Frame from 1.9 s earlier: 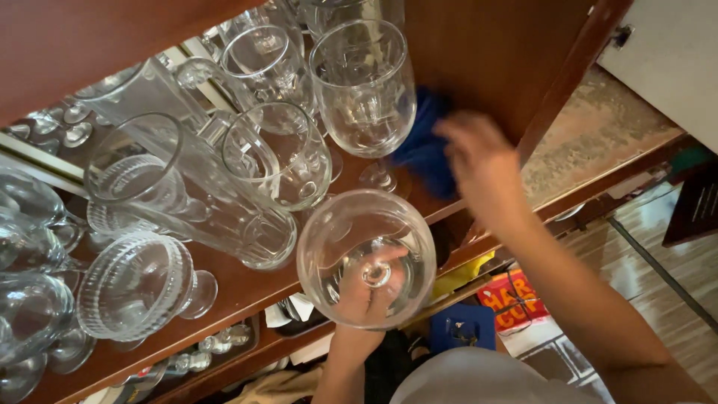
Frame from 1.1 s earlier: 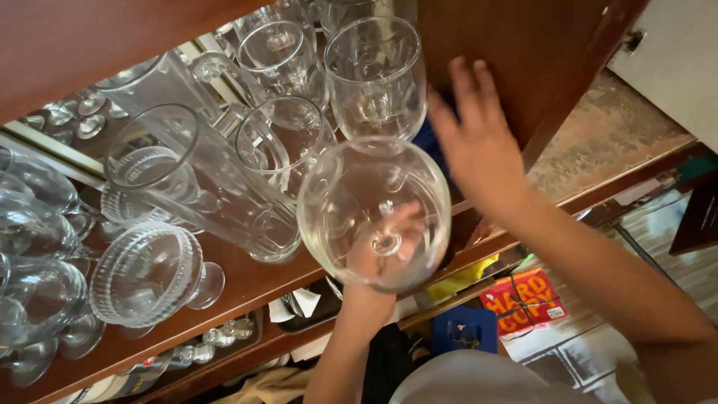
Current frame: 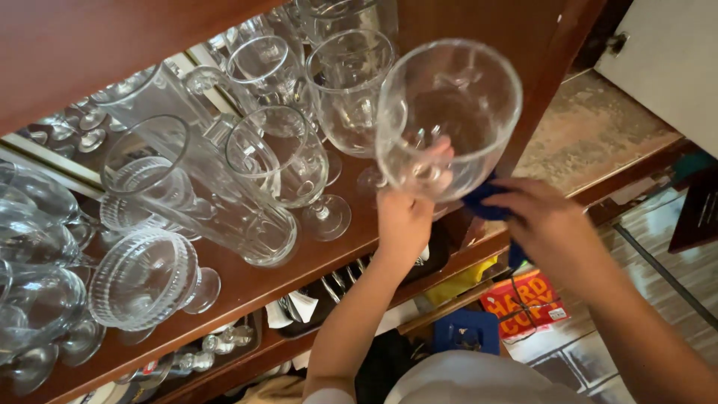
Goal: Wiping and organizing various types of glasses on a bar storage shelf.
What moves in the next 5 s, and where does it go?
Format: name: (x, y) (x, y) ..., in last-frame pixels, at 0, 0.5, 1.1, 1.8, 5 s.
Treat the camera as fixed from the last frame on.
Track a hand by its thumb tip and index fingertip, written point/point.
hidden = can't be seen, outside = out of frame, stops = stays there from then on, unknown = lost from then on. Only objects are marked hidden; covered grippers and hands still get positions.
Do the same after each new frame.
large wine glass: (443, 129) (460, 82) (446, 76) (385, 91) (385, 91)
blue cloth: (491, 204) (468, 158) (463, 153) (455, 178) (433, 195)
left hand: (443, 176)/(440, 144) (445, 136)/(441, 117) (441, 127)/(441, 109) (455, 174)/(442, 140) (393, 213)/(388, 193)
right hand: (505, 230)/(483, 205) (480, 184)/(466, 154) (471, 184)/(460, 151) (464, 194)/(455, 167) (429, 243)/(425, 220)

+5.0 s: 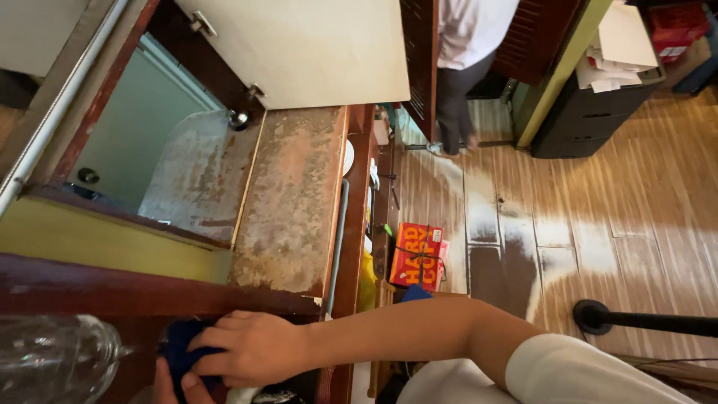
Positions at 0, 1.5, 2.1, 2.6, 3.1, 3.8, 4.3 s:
blue cloth: (185, 350) hidden outside outside outside outside outside

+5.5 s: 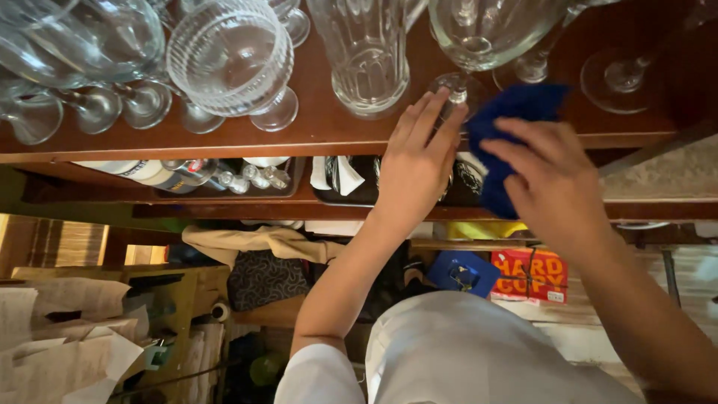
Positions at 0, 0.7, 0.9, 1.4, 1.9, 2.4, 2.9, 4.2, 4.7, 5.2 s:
blue cloth: (507, 140) (529, 145) (532, 145) (541, 164) (542, 152) outside hidden (551, 150) (563, 138) (450, 80)
small round wine glass: (482, 34) (482, 34) (482, 34) (482, 34) (482, 34) (482, 34) (482, 34) (482, 34) outside (332, 188)
left hand: (453, 137)/(460, 105) (447, 150)/(457, 122) (444, 153)/(454, 126) (444, 145)/(447, 118) (442, 132)/(449, 113) (529, 79)/outside unknown
right hand: (519, 174)/(496, 140) (550, 169)/(524, 141) (549, 172)/(522, 148) (572, 182)/(541, 167) (566, 167)/(541, 149) outside unknown

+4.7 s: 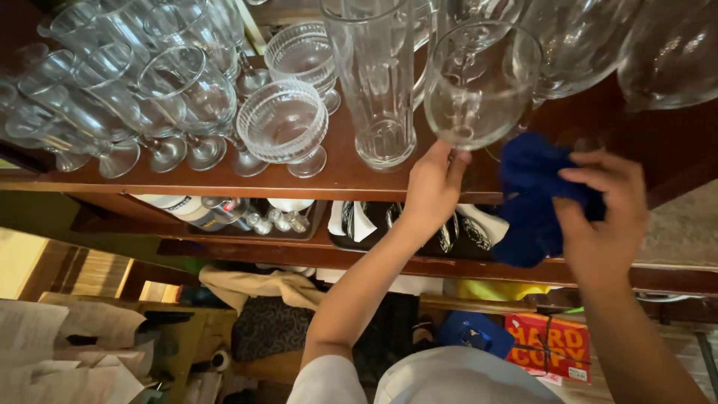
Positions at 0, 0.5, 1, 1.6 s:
blue cloth: (536, 196) (448, 146) (476, 233) (516, 267)
small round wine glass: (479, 92) (350, 220) (441, 139) (461, 92)
left hand: (461, 158)/(460, 145) (385, 246)/(381, 206) (449, 183)/(446, 141) (456, 151)/(454, 133)
right hand: (552, 198)/(561, 175) (461, 164)/(457, 133) (489, 244)/(475, 216) (532, 278)/(517, 252)

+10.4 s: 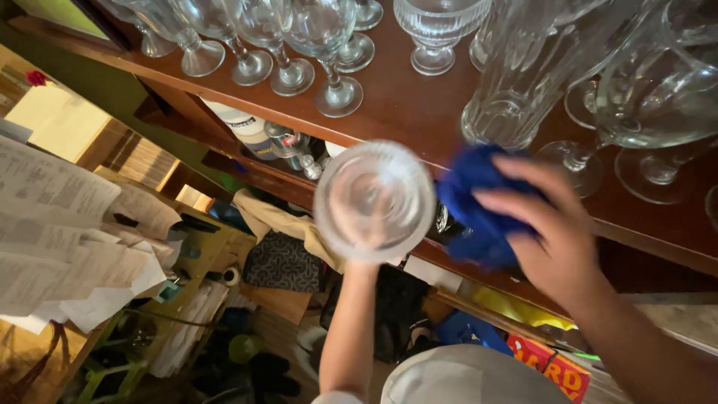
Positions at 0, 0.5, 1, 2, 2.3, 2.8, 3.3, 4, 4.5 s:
blue cloth: (485, 204) (380, 125) (469, 226) (497, 250) (513, 247) (505, 261) (513, 248) (634, 262) (676, 282)
ribbed glass dessert cup: (375, 203) (340, 218) (386, 111) (392, 89) (388, 89) (390, 93) (401, 98) (409, 88) (409, 88)
left hand: (393, 191)/(357, 165) (362, 214)/(324, 189) (405, 141)/(379, 111) (408, 125)/(381, 92) (403, 124)/(374, 91) (408, 135)/(360, 98) (409, 150)/(366, 121) (456, 232)/(462, 210) (517, 236)/(543, 211)
right hand: (504, 218)/(481, 190) (391, 166)/(378, 138) (491, 242)/(469, 218) (515, 277)/(501, 251) (535, 282)/(520, 254) (526, 289)/(508, 263) (536, 278)/(520, 247) (652, 283)/(708, 285) (690, 308)/(707, 285)

